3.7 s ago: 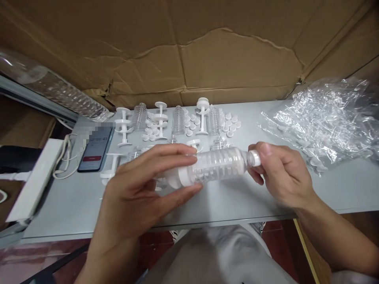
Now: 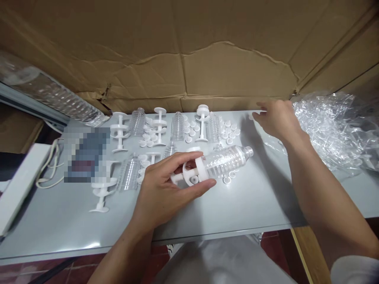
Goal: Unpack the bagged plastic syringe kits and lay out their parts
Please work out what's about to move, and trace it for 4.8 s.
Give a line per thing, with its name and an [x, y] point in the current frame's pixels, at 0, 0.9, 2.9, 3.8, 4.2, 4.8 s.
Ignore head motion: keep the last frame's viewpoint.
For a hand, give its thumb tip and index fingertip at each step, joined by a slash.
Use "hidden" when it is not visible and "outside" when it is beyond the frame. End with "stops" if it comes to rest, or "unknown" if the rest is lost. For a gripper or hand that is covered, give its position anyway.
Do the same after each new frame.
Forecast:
white syringe plunger with collar: [192, 173] [201, 156] [241, 134] [241, 126] stops
clear ribbed syringe barrel: [226, 160] hidden [254, 130] stops
clear plastic kit bag: [275, 145] [275, 145] [304, 157] [309, 194] [291, 192] [288, 183]
left hand: [209, 178]/[201, 157] [210, 163]/[205, 154] [261, 106]/[249, 112] [277, 190]/[279, 190] [268, 199]/[262, 198] [276, 183]/[271, 177]

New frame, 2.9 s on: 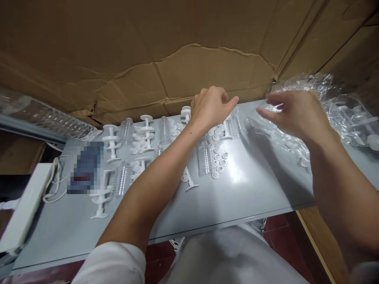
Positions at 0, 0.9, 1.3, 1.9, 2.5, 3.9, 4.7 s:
white syringe plunger with collar: [226, 129] [225, 120] stops
clear plastic kit bag: [281, 142] [288, 174] [274, 174] [272, 168] [264, 167] [283, 165] [285, 169]
left hand: [236, 99]/[227, 106] [259, 177]/[263, 177] [255, 188]/[252, 188] [264, 171]/[260, 167] [253, 121]/[257, 121] unknown
right hand: [258, 112]/[264, 108] [304, 188]/[298, 178] [299, 175]/[296, 155] [283, 169]/[280, 160] [276, 164]/[276, 157] [306, 164]/[304, 162] [318, 155]/[323, 150]

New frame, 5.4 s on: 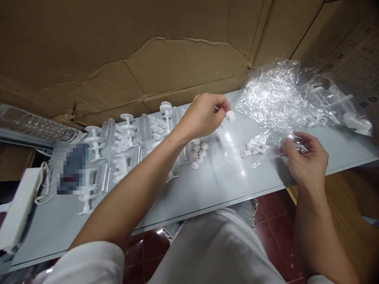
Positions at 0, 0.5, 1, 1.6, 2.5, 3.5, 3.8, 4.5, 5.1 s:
clear plastic kit bag: [258, 151] [240, 152] [248, 151] [247, 157] [244, 155] [244, 155] [247, 157] [244, 162] [242, 157]
small white nozzle: hidden hidden [241, 105] [233, 112] hidden hidden hidden hidden hidden
small white nozzle: hidden hidden hidden hidden hidden hidden [233, 166] [221, 153] [227, 124]
left hand: [222, 114]/[230, 120] [234, 133]/[235, 139] [226, 118]/[233, 121] [232, 162]/[234, 164] [232, 109]/[235, 107] [212, 148]/[212, 162] [232, 169]/[234, 174] [224, 162]/[225, 150] [242, 178]/[235, 161]
right hand: [284, 140]/[292, 133] [261, 134]/[261, 126] [272, 145]/[273, 138] [259, 148]/[258, 144] [239, 103]/[238, 112] [257, 124]/[256, 128] [261, 150]/[258, 149] [257, 149]/[258, 143] [230, 122]/[230, 124]

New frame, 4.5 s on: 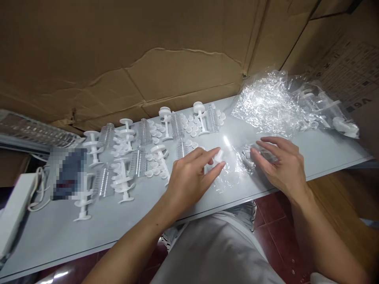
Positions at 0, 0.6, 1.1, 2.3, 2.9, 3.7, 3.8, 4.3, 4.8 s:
clear plastic kit bag: [241, 164] [239, 160] [239, 162] [240, 157] [242, 161] [246, 159] [245, 160] [229, 172] [234, 166]
small white nozzle: [219, 156] [224, 128] [222, 126] [222, 126] [222, 126] [222, 126] [222, 126] [222, 126] hidden
small white nozzle: hidden hidden hidden hidden [254, 156] [236, 166] [223, 174] [225, 163] [221, 128]
left hand: [222, 164]/[222, 152] [239, 180]/[232, 164] [222, 175]/[220, 180] [230, 124]/[232, 121] [214, 173]/[210, 186] [242, 168]/[241, 171] [232, 175]/[232, 178] [225, 172]/[227, 167] [231, 198]/[229, 187]
right hand: [253, 152]/[254, 146] [227, 126]/[227, 128] [257, 150]/[255, 149] [264, 151]/[260, 148] [261, 155]/[260, 154] [253, 159]/[252, 156] [253, 159]/[253, 157] [232, 163]/[232, 161] [229, 132]/[233, 118]

